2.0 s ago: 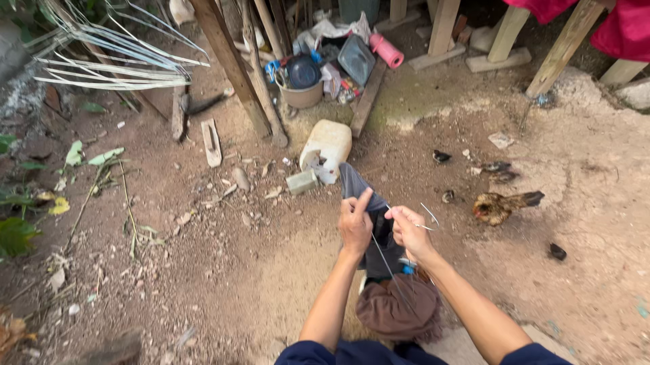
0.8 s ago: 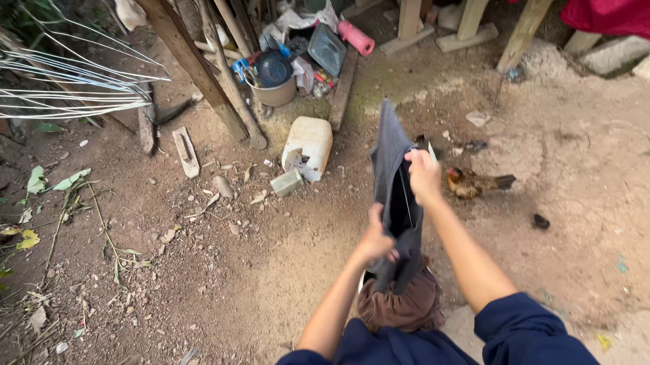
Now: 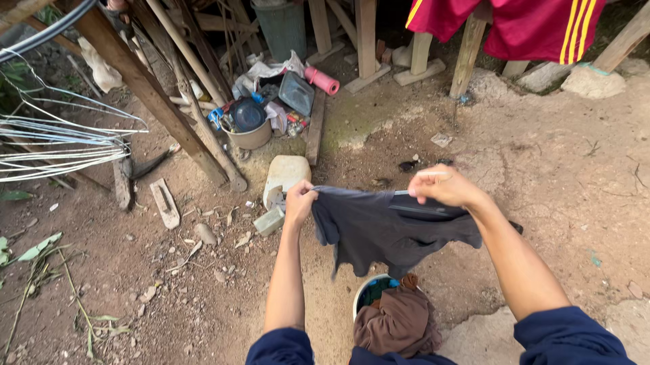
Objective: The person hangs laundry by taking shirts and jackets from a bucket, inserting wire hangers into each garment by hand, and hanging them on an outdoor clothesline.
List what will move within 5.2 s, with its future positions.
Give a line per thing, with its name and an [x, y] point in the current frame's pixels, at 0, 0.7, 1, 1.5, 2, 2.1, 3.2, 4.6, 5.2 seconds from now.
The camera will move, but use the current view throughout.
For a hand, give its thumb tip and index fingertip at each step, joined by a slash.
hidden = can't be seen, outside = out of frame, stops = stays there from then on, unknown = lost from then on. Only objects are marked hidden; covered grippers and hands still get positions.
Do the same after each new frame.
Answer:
dark gray T-shirt: [391, 231] [393, 232] [390, 231] [395, 204] [413, 195] [427, 194] [533, 2] [455, 96] [455, 96]
wire hanger: [414, 193] [404, 184] [396, 183] [381, 141] [443, 113] [466, 103] outside outside hidden
left hand: [317, 195]/[316, 194] [310, 197]/[310, 194] [336, 202]/[325, 176] [344, 146]/[342, 145] [404, 119]/[397, 119] [425, 106]/[417, 107] outside [492, 118]/[478, 101] [425, 260]/[406, 250]
right hand: [413, 191]/[412, 194] [406, 191]/[406, 194] [397, 185]/[394, 179] [453, 184]/[454, 167] [509, 152]/[506, 122] [521, 142]/[519, 109] outside [522, 113]/[517, 89] [468, 262]/[455, 239]

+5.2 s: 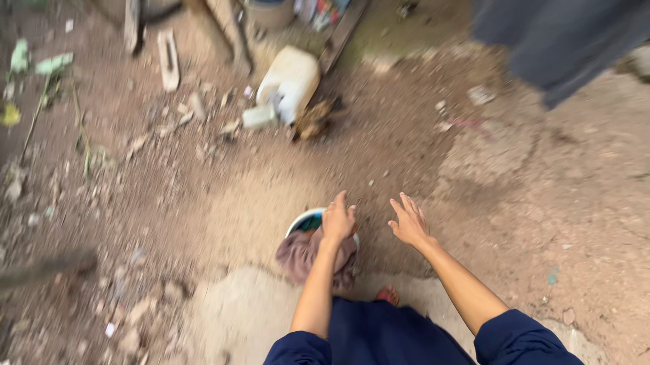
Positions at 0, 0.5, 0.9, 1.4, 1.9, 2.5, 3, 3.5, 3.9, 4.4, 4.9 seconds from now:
dark green T-shirt: [310, 208] [310, 208] [310, 208] [309, 211] [298, 202] [327, 188] [318, 211] [295, 223] [297, 196] [326, 272] [280, 171]
left hand: [352, 207]/[341, 192] [300, 264]/[291, 251] [311, 259]/[301, 246] [323, 259]/[311, 231] [324, 253]/[320, 244] [328, 233]/[311, 222] [307, 216]/[310, 216] [261, 182]/[275, 186] [222, 156]/[231, 165] [278, 247]/[280, 248] [203, 185]/[195, 177]
right hand: [391, 223]/[392, 199] [347, 267]/[354, 245] [334, 243]/[340, 231] [313, 222]/[306, 216] [332, 221]/[328, 216] [362, 172]/[352, 173] [346, 189]/[340, 190] [338, 235]/[329, 208] [351, 158]/[341, 158] [381, 234]/[380, 226] [369, 160]/[357, 146]

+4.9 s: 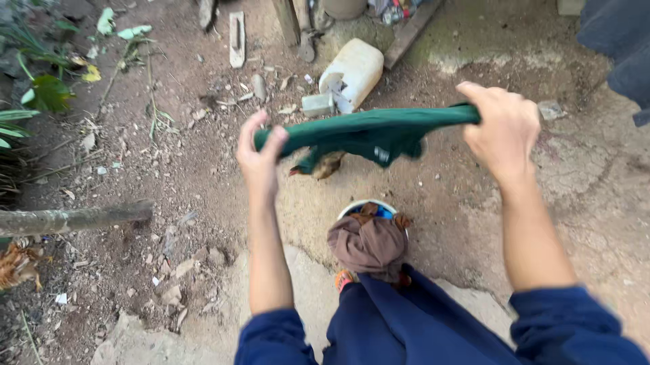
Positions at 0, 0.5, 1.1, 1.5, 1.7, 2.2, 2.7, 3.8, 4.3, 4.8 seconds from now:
dark green T-shirt: [366, 132] [387, 247] [354, 180] [361, 198] [366, 218] [371, 208] [381, 199] [363, 197] [348, 111] [392, 226]
left hand: [276, 138]/[268, 128] [337, 208]/[339, 200] [358, 184]/[359, 159] [309, 167]/[341, 160] [318, 177]/[335, 181] [360, 204]/[365, 180] [327, 167]/[326, 159] [311, 159]/[303, 154] [249, 124]/[235, 110] [306, 215]/[305, 210]
right hand: [464, 138]/[451, 121] [433, 188]/[427, 185] [420, 200]/[409, 155] [391, 195]/[381, 200] [386, 192]/[379, 185] [379, 202]/[395, 190] [420, 177]/[423, 167] [423, 180]/[421, 177] [487, 89]/[480, 86] [440, 191]/[433, 181]

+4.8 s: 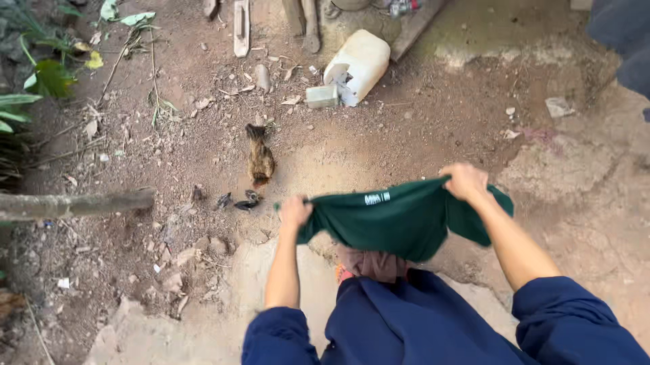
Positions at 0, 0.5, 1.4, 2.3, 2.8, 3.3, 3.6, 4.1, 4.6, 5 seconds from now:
dark green T-shirt: [396, 218] [371, 115] [372, 187] [345, 207] [256, 169] [228, 121] [217, 102] [210, 47] [218, 59] [230, 107]
left hand: [309, 204]/[309, 200] [320, 186]/[315, 179] [320, 149]/[350, 144] [313, 163]/[312, 155] [228, 158]/[204, 134] [192, 85]/[194, 81] [188, 41]/[193, 39] [190, 8]/[195, 11] [195, 17]/[199, 17] [212, 48]/[219, 50]
right hand: [446, 185]/[439, 175] [464, 175]/[457, 166] [421, 249]/[407, 237] [337, 159]/[333, 165] [271, 142]/[274, 140] [235, 96]/[241, 92] outside outside outside outside

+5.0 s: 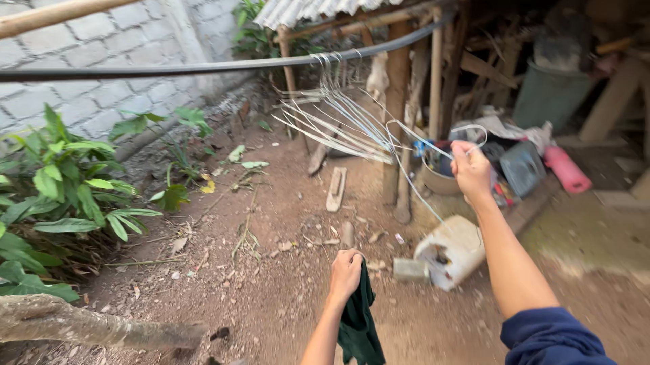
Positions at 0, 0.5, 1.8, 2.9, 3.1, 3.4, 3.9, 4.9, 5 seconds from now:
dark green T-shirt: [361, 319] outside outside outside outside outside outside outside outside
wire hanger: [439, 167] [417, 351] outside outside outside outside outside outside outside
left hand: [357, 255]/[360, 255] [359, 336]/[370, 318] outside outside outside outside outside outside outside
right hand: [457, 149]/[458, 145] [458, 336]/[440, 329] outside outside outside outside outside outside outside

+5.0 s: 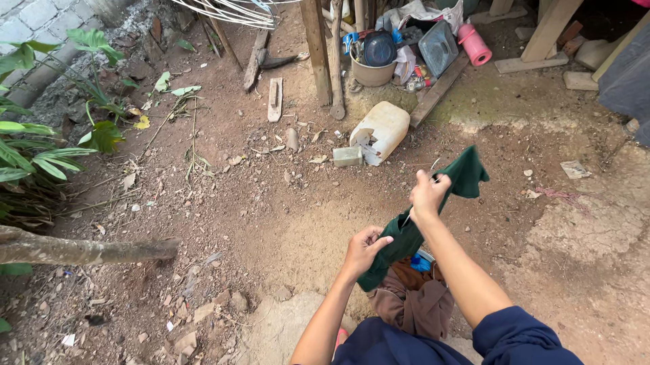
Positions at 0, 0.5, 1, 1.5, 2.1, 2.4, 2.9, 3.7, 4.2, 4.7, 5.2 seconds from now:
dark green T-shirt: [408, 228] [394, 240] [390, 209] [383, 224] [400, 224] [391, 221] [380, 218] [398, 188] [390, 182] [453, 220] [589, 247]
wire hanger: [418, 203] [403, 194] [409, 170] [412, 181] [430, 192] [420, 178] [409, 174] [431, 141] [450, 138] [513, 156] [636, 173]
left hand: [389, 242]/[386, 238] [388, 220]/[385, 226] [333, 185]/[325, 175] [312, 181]/[316, 182] [336, 189]/[335, 184] [329, 177]/[329, 175] [318, 164]/[315, 158] [339, 200]/[341, 189] [323, 168]/[319, 162] [352, 247]/[340, 236] [552, 192]/[545, 164]
right hand: [423, 173]/[438, 174] [392, 179]/[392, 180] [412, 169]/[412, 172] [422, 183]/[421, 186] [432, 194]/[430, 192] [433, 179]/[430, 181] [416, 169]/[414, 176] [434, 111]/[440, 113] [479, 106]/[491, 109] [516, 138]/[527, 130] outside/[648, 175]

